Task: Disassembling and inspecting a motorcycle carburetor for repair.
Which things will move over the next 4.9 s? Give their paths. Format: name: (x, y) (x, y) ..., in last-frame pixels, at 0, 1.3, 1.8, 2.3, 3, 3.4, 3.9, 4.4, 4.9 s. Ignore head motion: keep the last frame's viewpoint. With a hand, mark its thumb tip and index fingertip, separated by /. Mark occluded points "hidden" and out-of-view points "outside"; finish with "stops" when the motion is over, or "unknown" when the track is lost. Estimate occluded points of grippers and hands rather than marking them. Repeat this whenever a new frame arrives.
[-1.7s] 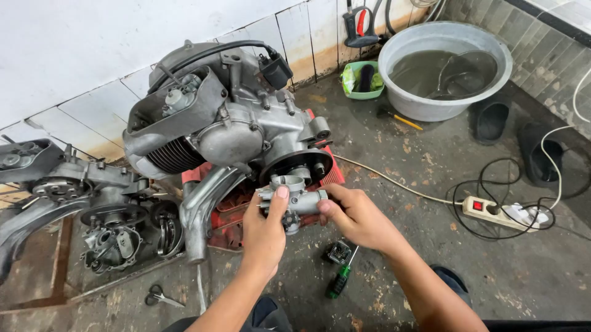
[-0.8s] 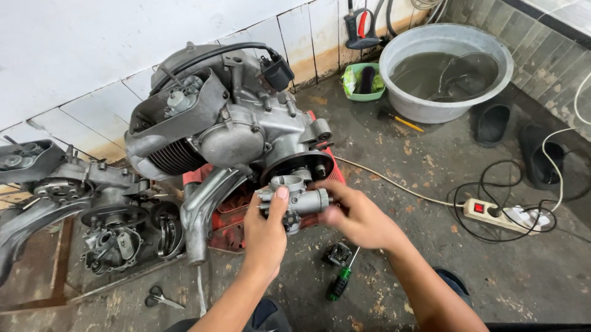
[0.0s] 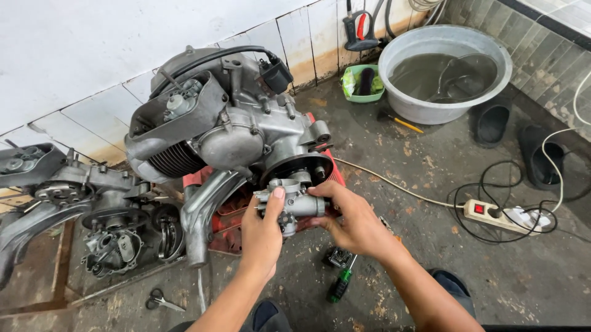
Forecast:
silver carburetor body: (292, 204) (294, 205) (293, 205) (292, 204) (276, 198) (289, 205) (307, 223) stops
round metal carburetor cap: (320, 206) (322, 203) (322, 203) (322, 203) (331, 198) (351, 189) (354, 194) (359, 187) (385, 186)
metal coil spring: hidden hidden hidden hidden (316, 196) (329, 198) (330, 211) (330, 209) (334, 204)
left hand: (277, 194)/(283, 191) (283, 194)/(284, 194) (279, 193)/(283, 193) (278, 192)/(268, 196) (252, 185)/(270, 191) (264, 192)/(287, 189) (279, 216)/(305, 201) (288, 223)/(312, 210) (282, 219)/(303, 216)
right hand: (320, 221)/(314, 192) (320, 202)/(314, 218) (331, 210)/(310, 192) (319, 217)/(308, 188) (326, 212)/(319, 184) (347, 201)/(336, 172) (348, 212)/(342, 187) (349, 195)/(347, 175) (379, 181)/(379, 194)

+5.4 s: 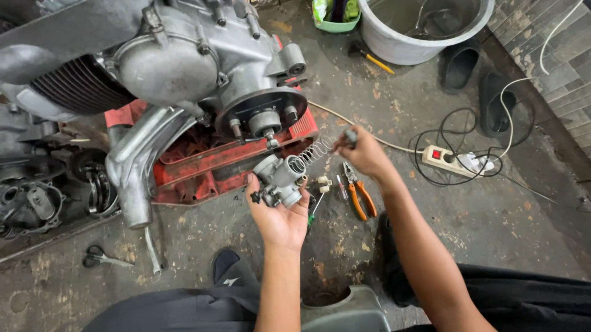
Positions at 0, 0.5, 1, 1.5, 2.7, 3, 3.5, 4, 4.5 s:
silver carburetor body: (280, 181) (267, 187) (261, 190) (267, 190) (294, 188) (298, 188) (298, 192) (302, 190) (303, 189)
round metal carburetor cap: (350, 137) (307, 187) hidden hidden (335, 219) stops
metal coil spring: (312, 154) (298, 156) (293, 158) (298, 159) (327, 192) (333, 190) (382, 172) (344, 209) (345, 204)
left hand: (246, 171)/(272, 172) (230, 178)/(259, 179) (224, 181)/(255, 180) (231, 180)/(261, 181) (267, 175)/(298, 159) (271, 175)/(318, 162) (269, 178)/(319, 166) (274, 177)/(313, 161) (274, 175)/(304, 160)
right hand: (341, 153)/(343, 137) (305, 195)/(307, 183) (308, 190)/(311, 181) (309, 179)/(314, 183) (341, 218)/(323, 170) (357, 203)/(353, 175) (369, 191)/(364, 172) (330, 214)/(330, 199) (334, 205)/(329, 194)

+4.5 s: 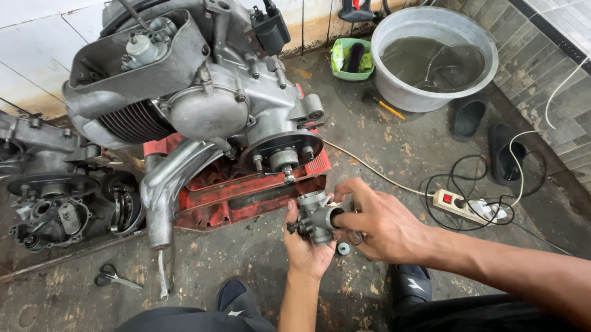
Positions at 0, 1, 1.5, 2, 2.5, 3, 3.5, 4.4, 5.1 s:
silver carburetor body: (316, 219) (327, 215) (307, 214) (310, 208) (313, 210) (311, 214) (308, 209) (308, 207) (313, 223)
metal coil spring: (355, 234) (378, 209) (405, 175) (420, 179) (411, 185) (405, 189) (401, 192) (398, 193) (405, 189)
cylindrical throttle slide with needle: hidden (350, 203) (356, 183) (378, 167) (376, 171) (372, 178) (366, 185) (363, 191) (365, 194)
left hand: (291, 204)/(318, 193) (298, 201)/(327, 197) (279, 204)/(307, 196) (281, 204)/(307, 196) (290, 205)/(305, 189) (288, 207)/(306, 192) (288, 207)/(313, 194) (283, 210)/(307, 195) (299, 208)/(301, 196)
right hand: (345, 235)/(340, 224) (361, 221)/(362, 220) (371, 187)/(375, 184) (394, 160)/(372, 165) (389, 158)/(377, 170) (380, 160)/(377, 183) (374, 165)/(378, 192) (368, 172)/(374, 194) (377, 187)/(374, 180)

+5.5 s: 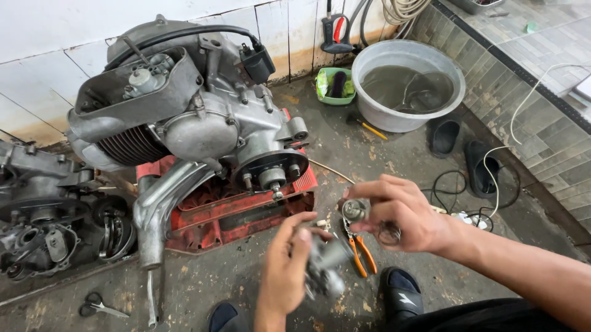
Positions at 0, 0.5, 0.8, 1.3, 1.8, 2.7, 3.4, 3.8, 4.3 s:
silver carburetor body: (325, 267) (345, 273) (345, 275) (349, 276) (342, 280) (345, 286) (301, 226) (305, 224) (314, 224)
metal coil spring: (389, 233) (378, 253) (377, 252) (371, 232) (366, 210) (368, 212) (383, 182) (385, 192) (385, 194)
cylindrical throttle slide with needle: (354, 210) (339, 232) (338, 234) (331, 231) (315, 226) (341, 210) (356, 188) (358, 185) (359, 183)
left hand: (308, 235)/(318, 215) (330, 244)/(329, 205) (333, 250)/(331, 207) (342, 246)/(331, 216) (316, 237)/(331, 215) (334, 243)/(344, 216) (279, 220)/(301, 211) (277, 221)/(299, 206) (281, 222)/(307, 205)
right hand: (351, 226)/(373, 217) (343, 242)/(367, 236) (342, 240)/(369, 237) (341, 245)/(348, 227) (354, 225)/(331, 212) (344, 227)/(348, 222) (356, 183)/(356, 186) (359, 174)/(368, 185) (357, 192)/(355, 186)

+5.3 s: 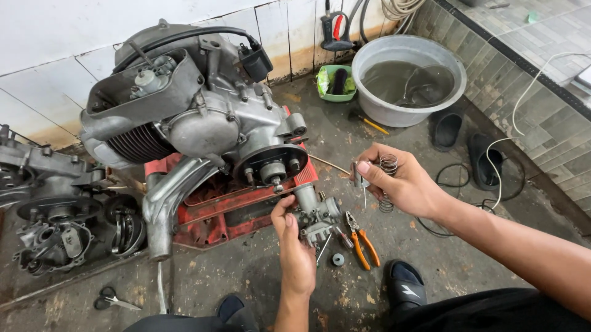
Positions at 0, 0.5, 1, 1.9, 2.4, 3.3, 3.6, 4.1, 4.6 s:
silver carburetor body: (315, 219) (313, 217) (312, 216) (308, 221) (302, 225) (321, 242) (342, 250) (343, 246) (342, 242)
metal coil spring: (388, 183) (385, 185) (383, 189) (387, 218) (386, 218) (392, 197) (384, 200) stops
cylindrical throttle slide with needle: (362, 175) (359, 178) (357, 181) (351, 219) (351, 222) (358, 195) (353, 191) (348, 198) (348, 198)
left hand: (290, 218)/(296, 197) (283, 214)/(298, 207) (276, 215)/(298, 203) (298, 222)/(295, 201) (280, 220)/(297, 205) (308, 228)/(312, 210) (340, 233)/(344, 222) (340, 230)/(342, 227) (337, 228)/(340, 224)
right hand: (362, 165)/(360, 174) (358, 169)/(356, 180) (359, 174)/(354, 184) (353, 229)/(347, 210) (351, 232)/(347, 210) (360, 214)/(350, 187) (359, 200)/(345, 178) (354, 211)/(341, 187) (355, 209)/(343, 185)

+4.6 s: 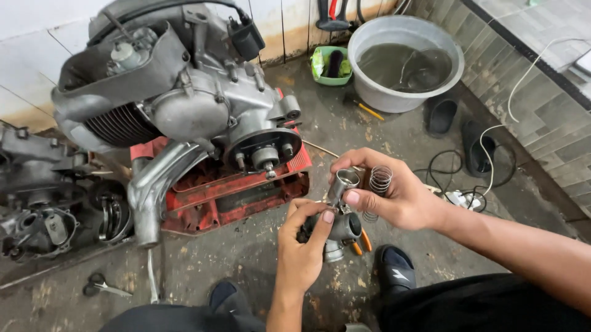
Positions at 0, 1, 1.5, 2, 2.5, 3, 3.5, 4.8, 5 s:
silver carburetor body: (336, 232) (315, 230) (314, 228) (312, 226) (312, 229) (312, 229) (309, 221) (307, 218) (302, 217)
metal coil spring: (377, 190) (362, 216) (342, 232) (340, 225) (347, 215) (350, 215) (353, 213) (377, 166) (380, 162)
cylindrical throttle slide with needle: (343, 187) (328, 216) (327, 213) (324, 209) (323, 214) (325, 214) (329, 209) (344, 164) (348, 161)
left hand: (331, 217)/(334, 214) (335, 225)/(320, 195) (329, 226)/(319, 195) (324, 226)/(315, 194) (320, 231)/(314, 195) (327, 226)/(316, 195) (329, 224)/(308, 189) (283, 212)/(291, 208) (279, 210)/(286, 207)
right hand: (350, 199)/(338, 174) (345, 230)/(341, 211) (335, 230)/(327, 211) (343, 231)/(325, 206) (331, 229)/(322, 194) (332, 226)/(322, 198) (331, 224)/(324, 194) (353, 177)/(356, 165) (356, 169)/(362, 160)

